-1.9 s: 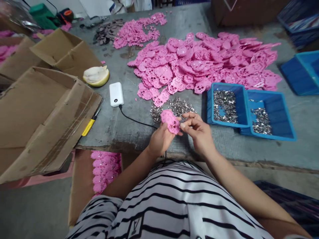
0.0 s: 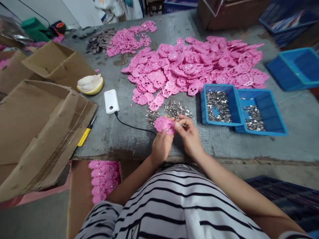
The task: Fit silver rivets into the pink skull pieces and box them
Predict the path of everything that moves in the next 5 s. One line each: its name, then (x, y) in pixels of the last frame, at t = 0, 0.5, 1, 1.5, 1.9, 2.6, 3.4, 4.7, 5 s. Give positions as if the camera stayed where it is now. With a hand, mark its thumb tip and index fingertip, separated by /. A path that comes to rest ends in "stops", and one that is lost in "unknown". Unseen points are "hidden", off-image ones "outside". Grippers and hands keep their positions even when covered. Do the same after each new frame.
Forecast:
pink plastic skull piece: (164, 125) (168, 128) (171, 128) (171, 128) (172, 129) (175, 126) (176, 127) (178, 131) (176, 130)
left hand: (166, 126)/(166, 115) (173, 132)/(168, 122) (176, 133)/(172, 121) (176, 134)/(172, 122) (177, 132)/(173, 123) (189, 135)/(178, 126) (172, 120)/(175, 114) (175, 121)/(177, 116) (173, 122)/(176, 120)

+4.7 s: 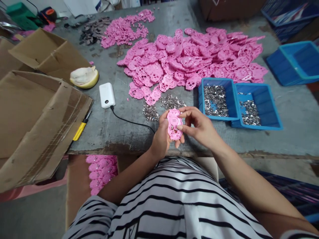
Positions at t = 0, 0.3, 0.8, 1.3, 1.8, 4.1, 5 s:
pink plastic skull piece: (174, 124) (173, 124) (174, 122) (175, 119) (166, 118) (171, 121) (176, 120)
blue tray with fewer silver rivets: (256, 106) (256, 106) (256, 106) (256, 106) (256, 106) hidden (254, 118)
left hand: (171, 114)/(174, 109) (169, 114)/(173, 113) (173, 113)/(175, 114) (187, 121)/(177, 116) (181, 124)/(169, 117) (167, 123)/(176, 117) (182, 123)/(178, 118)
right hand: (182, 120)/(184, 117) (208, 101)/(209, 101) (207, 102)/(213, 105) (196, 113)/(196, 115) (179, 124)/(182, 125) unknown

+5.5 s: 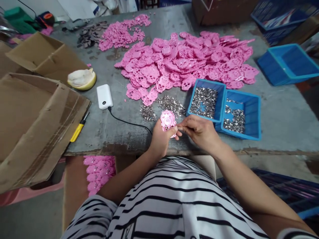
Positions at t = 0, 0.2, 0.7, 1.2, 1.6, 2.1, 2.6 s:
pink plastic skull piece: (168, 121) (168, 121) (163, 120) (165, 121) (168, 122) (171, 126) (172, 127)
left hand: (181, 127)/(172, 121) (182, 128)/(171, 122) (178, 127)/(168, 120) (176, 129)/(167, 121) (174, 133)/(169, 116) (171, 131)/(169, 111) (174, 130)/(172, 112)

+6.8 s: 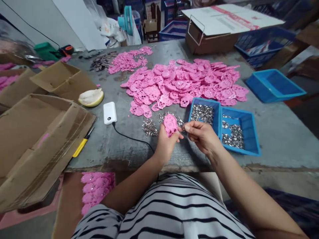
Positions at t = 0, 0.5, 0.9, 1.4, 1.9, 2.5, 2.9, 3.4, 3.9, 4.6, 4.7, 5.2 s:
pink plastic skull piece: (170, 124) (176, 128) (178, 132) (178, 132) (175, 133) (176, 134) (177, 132) (174, 130) (173, 131) (169, 136) (171, 137) (173, 137)
left hand: (181, 131)/(174, 126) (179, 131)/(177, 124) (178, 129)/(178, 123) (177, 130)/(178, 124) (173, 131)/(176, 128) (175, 132)/(176, 129) (183, 136)/(178, 130) (186, 133)/(177, 131) (175, 134)/(174, 124) (182, 137)/(176, 129) (177, 134)/(175, 129) (174, 134)/(175, 124)
right hand: (183, 127)/(185, 129) (184, 129)/(187, 135) (181, 133)/(185, 140) (183, 131)/(186, 130) (201, 124)/(198, 123) (199, 125)/(198, 125) (194, 124)/(195, 126) (184, 136)/(187, 136) (180, 134)/(184, 139) (182, 135)/(185, 140) (183, 134)/(185, 141) (179, 138)/(182, 143)

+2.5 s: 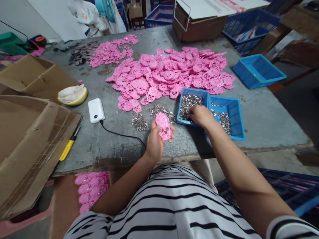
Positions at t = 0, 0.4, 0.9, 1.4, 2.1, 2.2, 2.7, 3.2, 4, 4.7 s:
pink plastic skull piece: (163, 126) (165, 124) (162, 122) (160, 124) (157, 129) (158, 130) (161, 129) (159, 129) (163, 132) (165, 132)
left hand: (162, 124)/(164, 120) (171, 127)/(167, 122) (173, 124)/(165, 123) (162, 126)/(161, 115) (170, 128)/(164, 121) (164, 126)/(163, 121) (161, 126)/(162, 116) (159, 125)/(162, 119) (160, 121)/(165, 126) (166, 122)/(167, 124)
right hand: (189, 116)/(188, 116) (181, 115)/(184, 116) (171, 127)/(175, 127) (167, 126)/(171, 130) (170, 126)/(173, 131) (170, 126)/(173, 132) (167, 130)/(171, 135) (172, 122)/(173, 120) (214, 122)/(213, 122) (215, 116)/(212, 117)

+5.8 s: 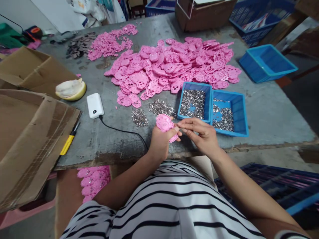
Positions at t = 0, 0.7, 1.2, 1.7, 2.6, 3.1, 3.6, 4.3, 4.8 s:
pink plastic skull piece: (165, 125) (164, 124) (170, 125) (165, 126) (166, 122) (166, 123) (167, 122) (168, 122) (172, 129)
left hand: (183, 127)/(172, 119) (178, 128)/(172, 118) (177, 131)/(173, 120) (172, 121)/(170, 118) (178, 130)/(170, 123) (176, 131)/(170, 124) (174, 131)/(169, 124) (177, 132)/(171, 122) (173, 132)/(175, 118)
right hand: (183, 129)/(176, 126) (181, 127)/(180, 127) (180, 128)/(178, 130) (181, 127)/(177, 130) (174, 127)/(178, 132) (175, 127)/(177, 132) (174, 129)/(175, 131) (176, 127)/(178, 133) (176, 129)/(178, 133)

